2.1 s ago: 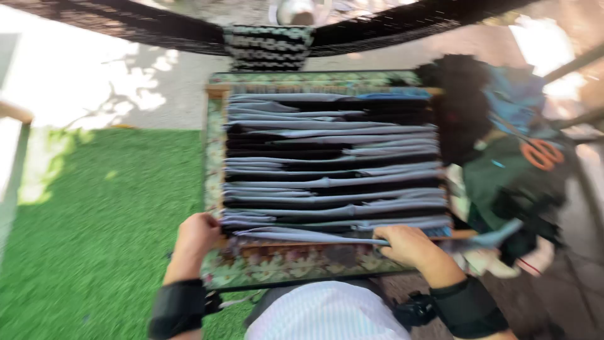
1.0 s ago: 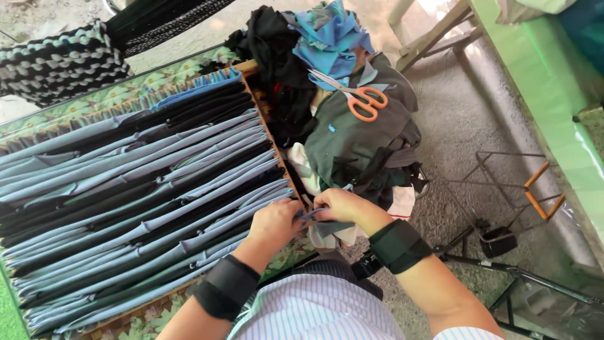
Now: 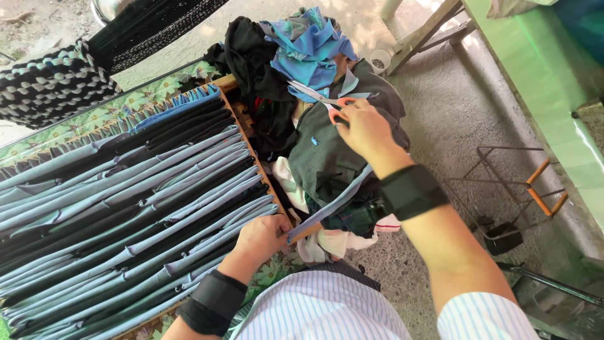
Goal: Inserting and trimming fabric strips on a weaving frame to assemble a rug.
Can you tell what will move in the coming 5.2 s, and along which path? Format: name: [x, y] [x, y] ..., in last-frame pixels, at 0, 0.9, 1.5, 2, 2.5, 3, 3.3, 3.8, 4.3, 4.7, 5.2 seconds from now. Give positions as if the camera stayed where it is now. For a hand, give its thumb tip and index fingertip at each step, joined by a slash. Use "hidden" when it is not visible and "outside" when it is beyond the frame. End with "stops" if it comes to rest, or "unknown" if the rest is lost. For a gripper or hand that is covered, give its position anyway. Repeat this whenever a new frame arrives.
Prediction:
orange-handled scissors: [328, 102] [353, 107] [372, 263] [356, 240] [360, 243] [347, 238] [306, 214] [294, 214] [277, 213] stops
pale blue fabric strip: [293, 234] [296, 232] [302, 228] [302, 230] [305, 227] [302, 234] [303, 234] [293, 235] [287, 239] stops
left hand: [286, 237]/[283, 231] [292, 244]/[286, 235] [297, 237]/[296, 229] [297, 239]/[297, 232] [296, 237]/[296, 231] [290, 239]/[295, 234] [294, 235]/[292, 226] [289, 236]/[290, 228] [285, 237]/[292, 226] [284, 237]/[288, 225] [288, 235]/[286, 213]
right hand: [337, 126]/[341, 114] [371, 137]/[376, 125] [376, 280]/[371, 279] [357, 256]/[357, 257] [362, 255]/[360, 259] [351, 271]/[338, 243] [313, 230]/[314, 215] [308, 226]/[306, 212] [293, 228]/[289, 214] [289, 225]/[287, 216] [294, 231]/[286, 218]

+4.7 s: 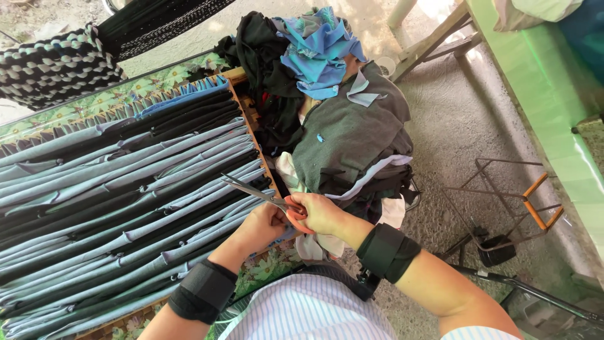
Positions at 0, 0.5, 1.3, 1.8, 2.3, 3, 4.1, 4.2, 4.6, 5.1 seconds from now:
orange-handled scissors: [279, 204] [282, 206] [361, 240] [358, 242] [358, 240] [361, 241] [360, 143] stops
pale blue fabric strip: [286, 232] [286, 235] [289, 235] [290, 236] [291, 236] [290, 236] [296, 237] [296, 234] [299, 236] [292, 233]
left hand: [284, 229]/[288, 218] [288, 227]/[288, 205] [289, 229]/[289, 224] [291, 230]/[294, 227] [290, 230]/[294, 224] [290, 231]/[293, 224] [290, 234]/[302, 223] [296, 237]/[304, 220] [296, 244]/[300, 238] [291, 232]/[294, 233]
right hand: [290, 217]/[289, 208] [294, 222]/[287, 210] [373, 260]/[379, 250] [368, 256]/[375, 250] [370, 253]/[378, 251] [377, 252]/[382, 242] [313, 235]/[311, 226] [311, 231]/[310, 223] [311, 232]/[312, 227] [334, 180]/[339, 170]

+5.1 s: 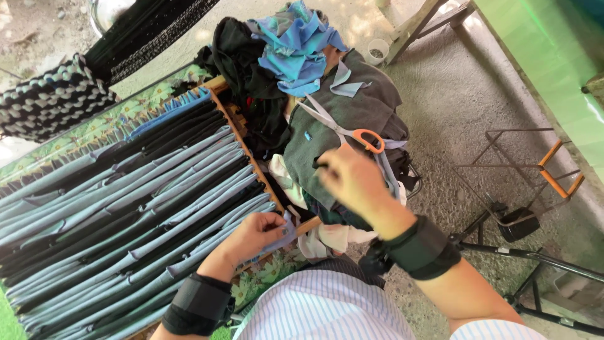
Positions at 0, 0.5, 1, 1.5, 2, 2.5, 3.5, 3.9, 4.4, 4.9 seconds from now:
orange-handled scissors: [343, 132] [345, 133] [361, 229] [357, 239] [358, 241] [359, 240] [358, 141] stops
pale blue fabric strip: [286, 233] [289, 221] [285, 236] [286, 238] [287, 241] [288, 242] [290, 235] [292, 237] [288, 234] [288, 235]
right hand: [319, 175]/[323, 164] [359, 157]/[367, 139] [376, 243]/[378, 228] [370, 252]/[383, 241] [376, 249]/[384, 241] [371, 249]/[382, 241] [334, 177]/[336, 164] [304, 232]/[301, 227] [300, 230]/[300, 224] [297, 228]/[301, 222]

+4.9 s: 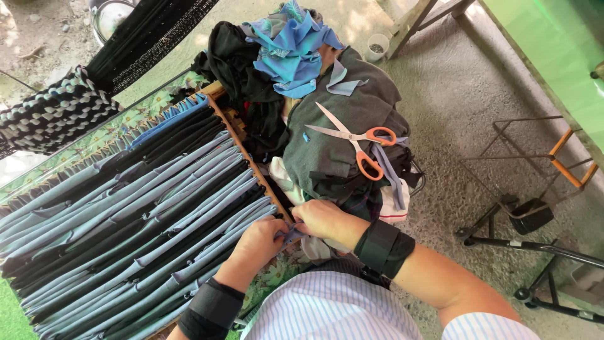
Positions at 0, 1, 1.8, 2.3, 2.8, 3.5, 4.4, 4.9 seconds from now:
pale blue fabric strip: [291, 234] [211, 281] stops
left hand: [281, 237]/[285, 231] outside outside outside/[109, 338] outside [153, 313]/[141, 283] [150, 318]/[136, 288] [161, 309]/[147, 279]
right hand: [298, 228]/[302, 222] [304, 245]/[297, 226] [301, 237]/[295, 221] [197, 292]/[187, 274] [198, 300]/[194, 290] [196, 292]/[191, 247] [199, 289]/[198, 246] [209, 288]/[201, 249]

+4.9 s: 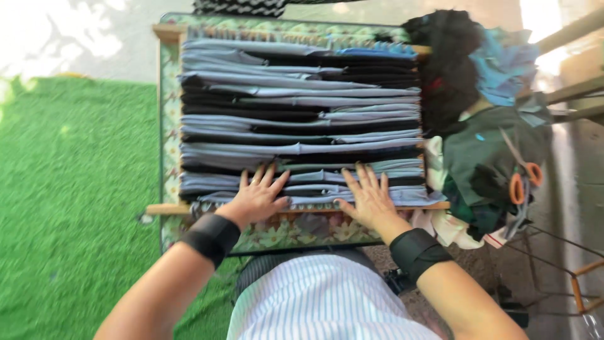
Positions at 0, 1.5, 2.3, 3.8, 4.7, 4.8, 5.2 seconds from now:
lavender and bright blue fabric strip: [300, 49] [304, 58] outside [488, 64] [357, 27] [353, 23] [332, 19]
left hand: [284, 198]/[283, 168] [194, 51]/[196, 48] outside [418, 53]/[417, 37] outside outside outside
right hand: [336, 204]/[344, 171] [411, 181]/[410, 172] [412, 77]/[429, 29] outside [411, 65]/[412, 52] [417, 67]/[419, 59] [417, 69]/[421, 63]

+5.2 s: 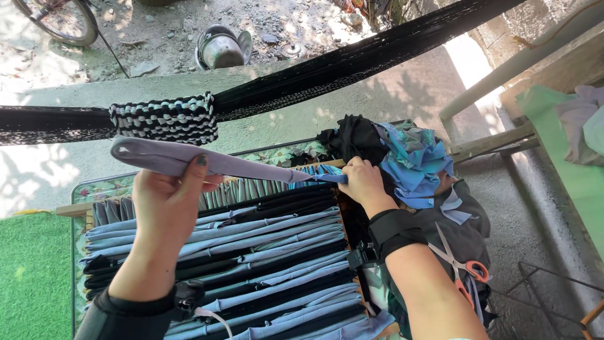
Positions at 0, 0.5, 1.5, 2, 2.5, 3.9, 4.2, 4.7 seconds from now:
lavender and bright blue fabric strip: [236, 166] [220, 167] [190, 195] [196, 204] [204, 203] [206, 205] stops
left hand: [200, 160]/[205, 158] [164, 159]/[168, 164] [93, 205]/[90, 200] [114, 213]/[115, 213] [125, 221]/[126, 220] [111, 229]/[109, 229] [109, 232]/[110, 229] [97, 240]/[96, 235]
right hand: [341, 183]/[344, 176] [343, 184]/[342, 177] [334, 182]/[332, 180] [333, 166]/[333, 166] [315, 167]/[314, 164] [329, 173]/[328, 171] stops

